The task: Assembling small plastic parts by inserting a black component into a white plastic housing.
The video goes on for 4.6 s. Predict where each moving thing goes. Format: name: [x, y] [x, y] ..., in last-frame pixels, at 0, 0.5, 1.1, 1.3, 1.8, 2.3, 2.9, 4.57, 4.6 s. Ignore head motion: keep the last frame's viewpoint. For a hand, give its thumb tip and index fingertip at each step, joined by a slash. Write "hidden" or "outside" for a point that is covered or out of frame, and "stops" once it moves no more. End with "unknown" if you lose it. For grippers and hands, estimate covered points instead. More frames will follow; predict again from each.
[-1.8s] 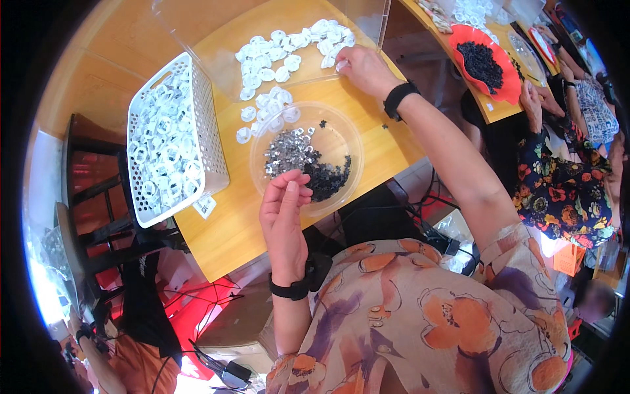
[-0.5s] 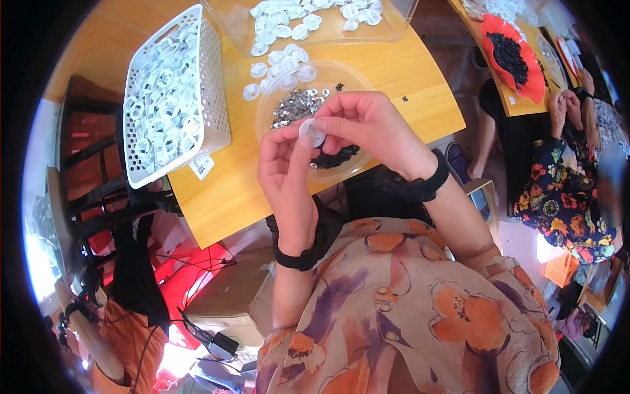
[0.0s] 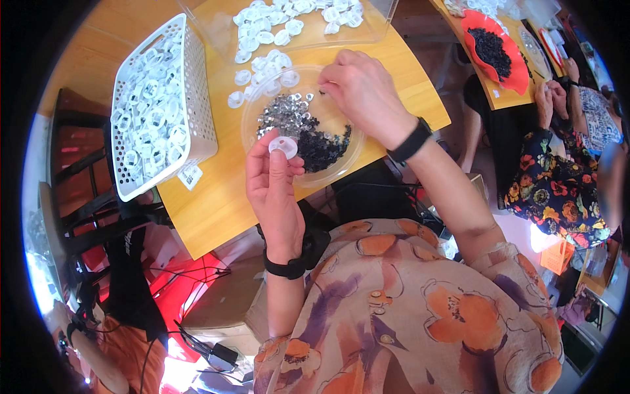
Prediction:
round white plastic housing: [283, 148] [290, 151] [292, 156] [291, 156] [294, 159] [299, 154] [302, 145] [295, 142] [297, 143]
small silver metal clip: hidden [299, 100] [292, 134] [297, 134] [299, 138] [300, 147] [301, 145] [295, 143] [296, 144]
left hand: [271, 152]/[274, 133] [281, 149]/[282, 133] [297, 142]/[297, 139] [298, 142]/[294, 140] [301, 143]/[300, 143] [280, 147]/[296, 124] [278, 142]/[295, 131] [280, 148]/[281, 126] [281, 150]/[281, 127]
right hand: [329, 83]/[329, 86] [310, 97]/[308, 97] [303, 135]/[301, 132] [312, 133]/[308, 130] [310, 133]/[313, 132] [312, 147]/[316, 145] [319, 152]/[314, 146] [311, 138]/[308, 135] [312, 136]/[308, 134]

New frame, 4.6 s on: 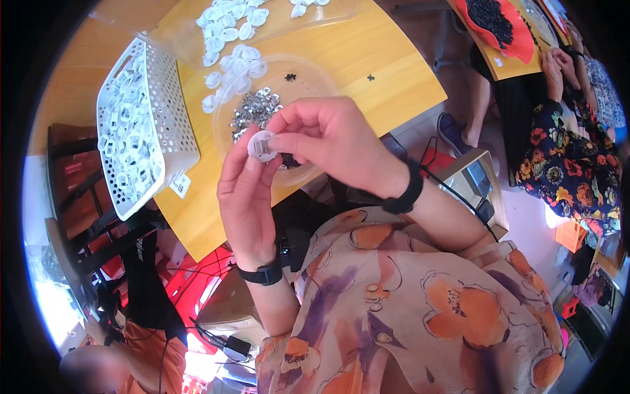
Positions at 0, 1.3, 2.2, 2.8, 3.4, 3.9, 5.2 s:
round white plastic housing: [263, 146] [253, 148] [256, 148] [253, 148] [251, 144] [292, 148] [264, 168]
small black plastic component: [370, 77] [370, 77] [370, 77] hidden hidden [298, 116] [272, 143]
left hand: [249, 156]/[249, 130] [231, 162]/[246, 139] [234, 158]/[245, 130] [231, 160]/[242, 131] [229, 157]/[241, 130] [275, 135]/[293, 129] [267, 149]/[273, 145]
right hand: [274, 138]/[272, 135] [299, 102]/[295, 107] [299, 101]/[298, 103] [358, 64]/[358, 61] [370, 68]/[368, 64] [304, 108]/[301, 77] [290, 144]/[290, 134]

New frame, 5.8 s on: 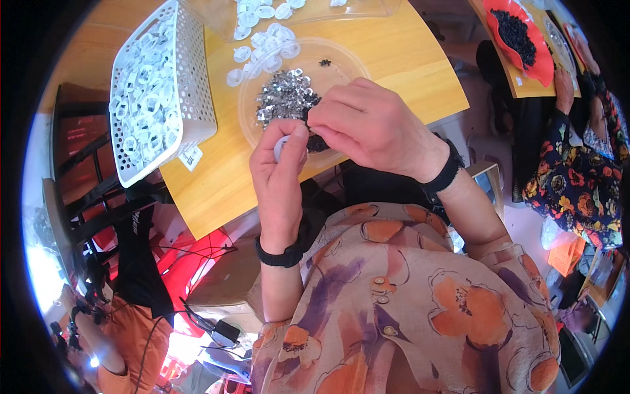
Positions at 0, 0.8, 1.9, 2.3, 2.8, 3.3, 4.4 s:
round white plastic housing: [286, 149] [268, 146] [301, 124] [297, 123] [295, 122] [302, 130] hidden
left hand: [301, 129]/[307, 130] [254, 128]/[275, 117] [282, 130]/[288, 104] [283, 133]/[284, 109] [283, 135]/[280, 110] [296, 142]/[290, 118] [318, 181]/[315, 168]
right hand: [324, 132]/[323, 125] [303, 124]/[312, 121] [316, 126]/[321, 121] [313, 127]/[322, 126] [310, 132]/[318, 130] [312, 136]/[316, 136] [296, 30]/[275, 21]

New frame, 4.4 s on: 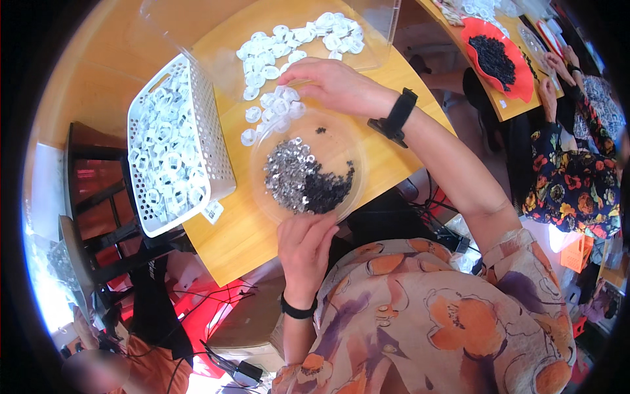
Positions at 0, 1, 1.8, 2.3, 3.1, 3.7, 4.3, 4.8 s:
round white plastic housing: hidden hidden [371, 121] [335, 235] [280, 218] [275, 205] stops
clear round dish of silver and black parts: [308, 167] [293, 195] [293, 175] stops
bunch of white plastic housings: [277, 108] [321, 116] [337, 104] stops
left hand: [334, 230]/[330, 220] [322, 257]/[320, 247] [319, 237]/[314, 228] [323, 240]/[321, 223] [280, 228]/[265, 207] [269, 217]/[268, 193] [256, 219]/[259, 197] [259, 217]/[263, 194]
right hand: [302, 92]/[282, 83] [315, 121]/[309, 114] [370, 126]/[376, 118] [339, 218]/[323, 230] [292, 214]/[294, 219] [288, 211]/[292, 222] [313, 153]/[308, 153] [312, 160]/[310, 159]

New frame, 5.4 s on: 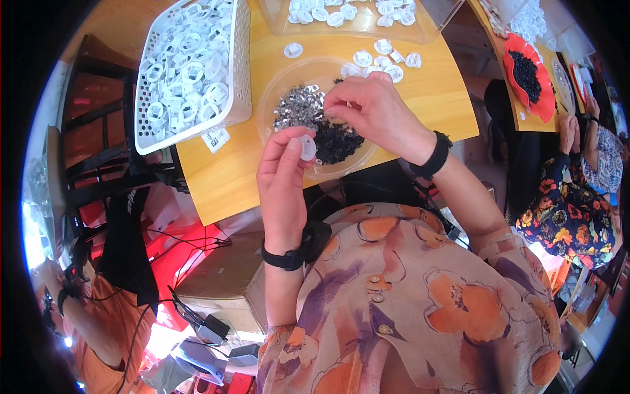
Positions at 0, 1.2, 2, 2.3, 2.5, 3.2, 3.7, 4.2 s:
round white plastic housing: [304, 148] [306, 146] [315, 146] [318, 147] [311, 147] [306, 143] [320, 144] [316, 140]
small silver metal clip: hidden hidden hidden hidden hidden [319, 112] [313, 123] [306, 116]
left hand: [291, 142]/[301, 129] [293, 137]/[302, 128] [308, 131]/[311, 126] [310, 132]/[315, 129] [302, 130]/[311, 129] [287, 129]/[301, 123] [299, 130]/[311, 124] [293, 126]/[304, 122]
right hand: [334, 113]/[337, 108] [339, 107]/[337, 105] [319, 120]/[320, 119] [325, 121]/[327, 120] [334, 104]/[334, 102] [335, 103]/[334, 106] [328, 121]/[326, 114] [319, 122]/[318, 114]

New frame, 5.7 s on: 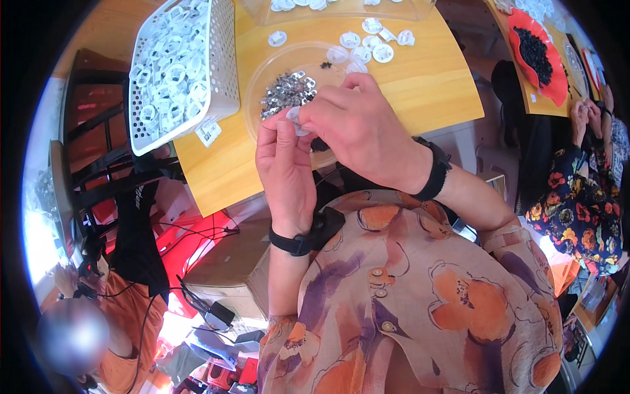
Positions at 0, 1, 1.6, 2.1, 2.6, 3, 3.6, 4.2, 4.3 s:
round white plastic housing: [298, 121] [295, 120] [297, 116] [295, 121] [288, 115] [287, 115] [285, 115] [284, 128] [287, 132]
small silver metal clip: hidden [298, 121] [296, 122] [294, 122] [291, 116] [289, 116] [287, 116] [286, 130] [289, 133]
left hand: [278, 122]/[290, 111] [270, 121]/[283, 108] [280, 119]/[289, 111] [270, 118]/[286, 105] [277, 121]/[280, 100] [278, 118]/[282, 97] [277, 119]/[283, 97] [280, 132]/[279, 113] [279, 134]/[280, 115]
right hand: [318, 131]/[312, 125] [311, 118]/[310, 112] [319, 136]/[310, 125] [308, 117]/[300, 98] [300, 109]/[300, 108] [301, 111]/[301, 106] [300, 114]/[303, 110] [345, 61]/[342, 60] [345, 61]/[344, 58]

